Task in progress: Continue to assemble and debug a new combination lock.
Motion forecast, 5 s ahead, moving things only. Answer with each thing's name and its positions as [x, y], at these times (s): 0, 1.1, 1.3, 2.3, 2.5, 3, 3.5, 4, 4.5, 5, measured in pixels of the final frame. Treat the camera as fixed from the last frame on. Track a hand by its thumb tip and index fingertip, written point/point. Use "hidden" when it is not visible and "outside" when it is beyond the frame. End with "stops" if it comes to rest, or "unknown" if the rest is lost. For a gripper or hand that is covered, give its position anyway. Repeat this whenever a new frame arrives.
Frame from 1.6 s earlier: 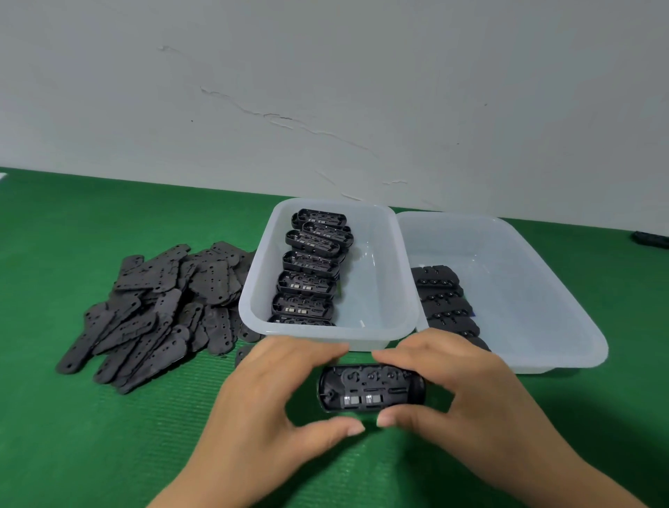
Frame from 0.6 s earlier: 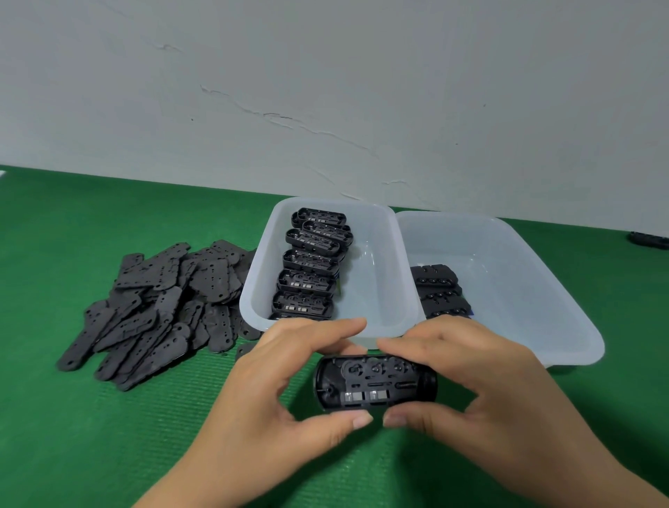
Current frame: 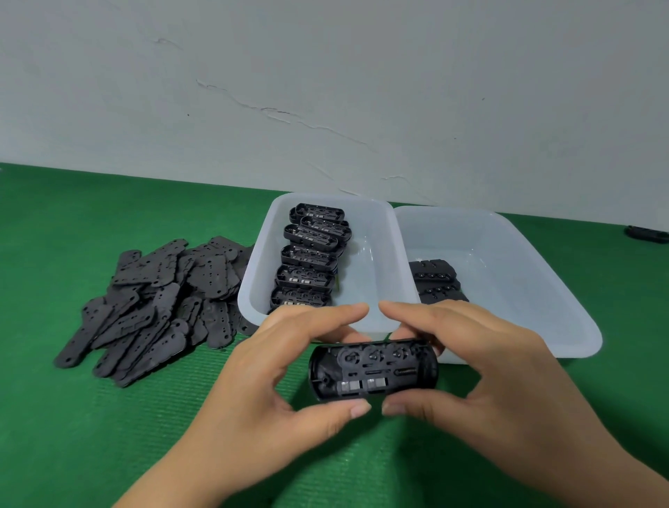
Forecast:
black combination lock body: [373, 370] [381, 339] [378, 343] [376, 350] [373, 354] [367, 334] [365, 334] [368, 332] stops
left hand: [371, 396]/[365, 294] [376, 374]/[364, 267] [373, 380]/[359, 267] [370, 382]/[361, 263] [372, 385]/[365, 263] [366, 365]/[353, 250] [366, 364]/[356, 253] [368, 362]/[355, 250] stops
right hand: [382, 420]/[365, 307] [398, 390]/[391, 256] [402, 393]/[395, 253] [397, 392]/[388, 256] [393, 401]/[385, 264] [389, 372]/[385, 263] [389, 367]/[386, 265] [392, 370]/[388, 264] [394, 374]/[387, 262] [393, 374]/[387, 268]

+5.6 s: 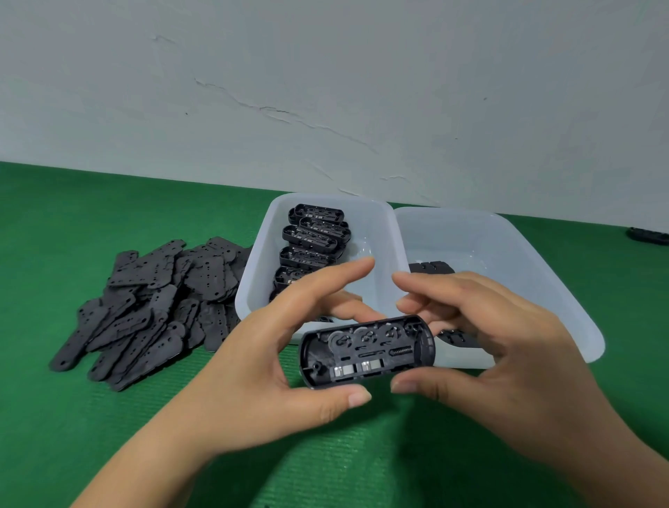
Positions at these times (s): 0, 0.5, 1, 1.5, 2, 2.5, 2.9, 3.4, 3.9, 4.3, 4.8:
black combination lock body: [367, 352] [366, 352] [361, 356] [360, 354] [351, 363] [355, 413] [354, 413] [350, 417] [351, 415] [350, 414] [351, 410]
flat black lock back plate: hidden hidden hidden hidden hidden [244, 373] [238, 372] [340, 395] [351, 405] stops
left hand: [371, 382]/[369, 253] [368, 380]/[360, 249] [367, 382]/[362, 255] [364, 385]/[353, 257] [342, 401]/[338, 300] [266, 410]/[248, 356] [236, 410]/[240, 353] [314, 398]/[323, 388] [345, 439]/[344, 355] [345, 437]/[349, 365] [357, 467]/[342, 407]
right hand: [394, 389]/[385, 275] [393, 396]/[387, 266] [388, 399]/[381, 267] [387, 396]/[380, 271] [367, 400]/[365, 310] [360, 430]/[356, 372] [366, 404]/[361, 371] [361, 383]/[361, 387] [376, 402]/[379, 407] [367, 403]/[370, 409] [359, 427]/[365, 400]

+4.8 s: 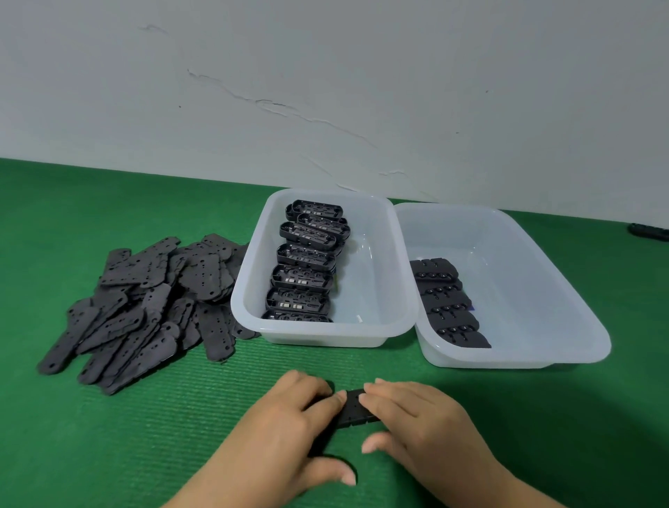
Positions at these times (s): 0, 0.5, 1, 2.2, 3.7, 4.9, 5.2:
black combination lock body: [351, 412] [350, 397] [356, 383] [381, 372] [384, 369] [376, 366] [372, 370]
flat black lock back plate: [351, 406] [350, 392] hidden hidden hidden hidden hidden
left hand: [358, 472]/[342, 408] [336, 416]/[329, 404] [345, 396]/[355, 375] [376, 399]/[388, 328] [374, 394]/[394, 322] [394, 396]/[389, 345] [394, 403]/[382, 350]
right hand: [359, 430]/[366, 401] [363, 409]/[365, 401] [369, 396]/[360, 380] [423, 363]/[400, 340] [436, 364]/[412, 336] [424, 362]/[400, 335] [419, 367]/[395, 339]

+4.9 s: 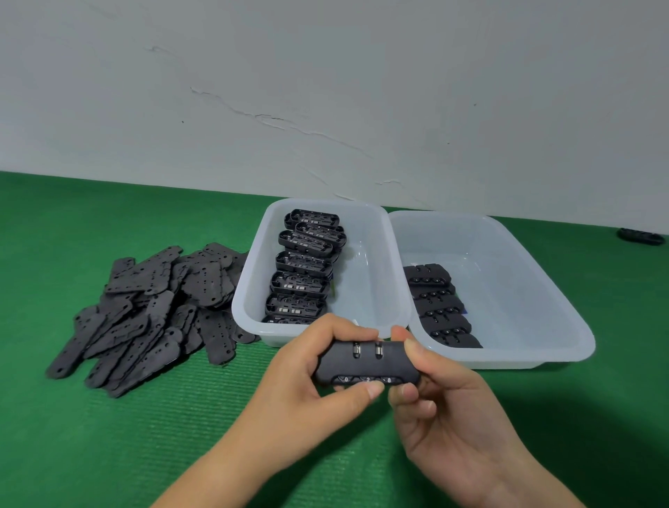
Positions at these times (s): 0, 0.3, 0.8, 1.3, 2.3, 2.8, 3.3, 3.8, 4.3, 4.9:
left hand: [385, 391]/[380, 343] [384, 397]/[374, 348] [383, 392]/[376, 344] [383, 395]/[376, 343] [381, 396]/[377, 342] [380, 396]/[378, 344] [384, 394]/[379, 345] [391, 399]/[375, 351] [389, 398]/[377, 350] [391, 409]/[383, 350]
right hand: [411, 358]/[390, 334] [406, 362]/[385, 338] [404, 355]/[384, 332] [407, 355]/[388, 335] [417, 367]/[390, 332] [430, 388]/[392, 337] [454, 411]/[394, 335] [424, 382]/[392, 338] [432, 379]/[393, 339] [419, 380]/[393, 341]

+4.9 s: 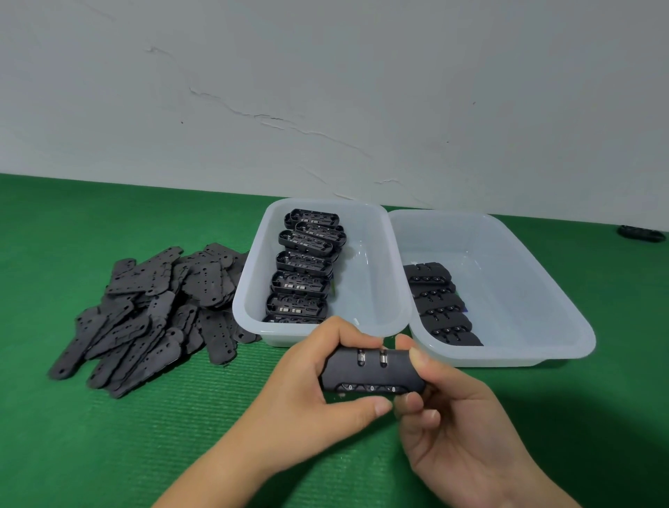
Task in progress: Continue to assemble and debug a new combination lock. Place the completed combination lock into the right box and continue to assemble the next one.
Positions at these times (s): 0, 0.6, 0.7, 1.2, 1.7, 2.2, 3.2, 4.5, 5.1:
black combination lock body: [373, 371] [370, 368] [369, 368] [369, 367] [370, 369] [374, 371] [509, 340] [508, 313] [508, 313]
black combination lock body: [294, 320] [294, 320] [294, 320] [294, 320] [294, 320] [294, 320] [294, 320] [298, 319] [329, 301]
left hand: [392, 407]/[384, 348] [394, 399]/[379, 350] [395, 399]/[376, 350] [397, 403]/[378, 348] [399, 406]/[372, 354] [390, 408]/[376, 349] [358, 396]/[362, 356] [326, 355]/[338, 344] [331, 359]/[312, 372]
right hand: [420, 377]/[393, 339] [411, 366]/[388, 340] [406, 362]/[385, 339] [409, 367]/[388, 341] [410, 367]/[388, 343] [403, 360]/[385, 360] [520, 318]/[514, 318] [333, 305]/[332, 310] [355, 282]/[374, 276]

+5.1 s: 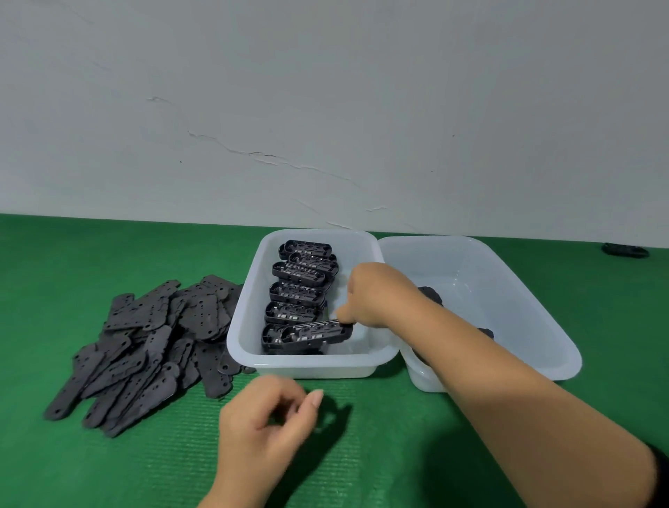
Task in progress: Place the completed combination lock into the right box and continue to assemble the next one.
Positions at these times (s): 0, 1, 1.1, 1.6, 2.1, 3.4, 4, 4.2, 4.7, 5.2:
black combination lock body: [317, 334] [353, 365] [356, 369] [347, 388] [346, 391] [347, 402] [346, 399] [345, 398] [351, 415] [348, 421]
left hand: [322, 391]/[304, 404] [358, 417]/[291, 283] [365, 420]/[300, 276] [372, 419]/[304, 273] [370, 424]/[300, 274] [373, 427]/[304, 283] [375, 426]/[307, 279] [376, 423]/[309, 279] [371, 436]/[310, 277] [370, 450]/[313, 280]
right hand: [346, 311]/[362, 305] [379, 405]/[368, 348] [389, 409]/[373, 338] [393, 428]/[374, 357] [390, 435]/[372, 365] [399, 442]/[373, 353] [396, 448]/[367, 350] [396, 445]/[367, 352] [398, 464]/[369, 359] [399, 467]/[362, 352]

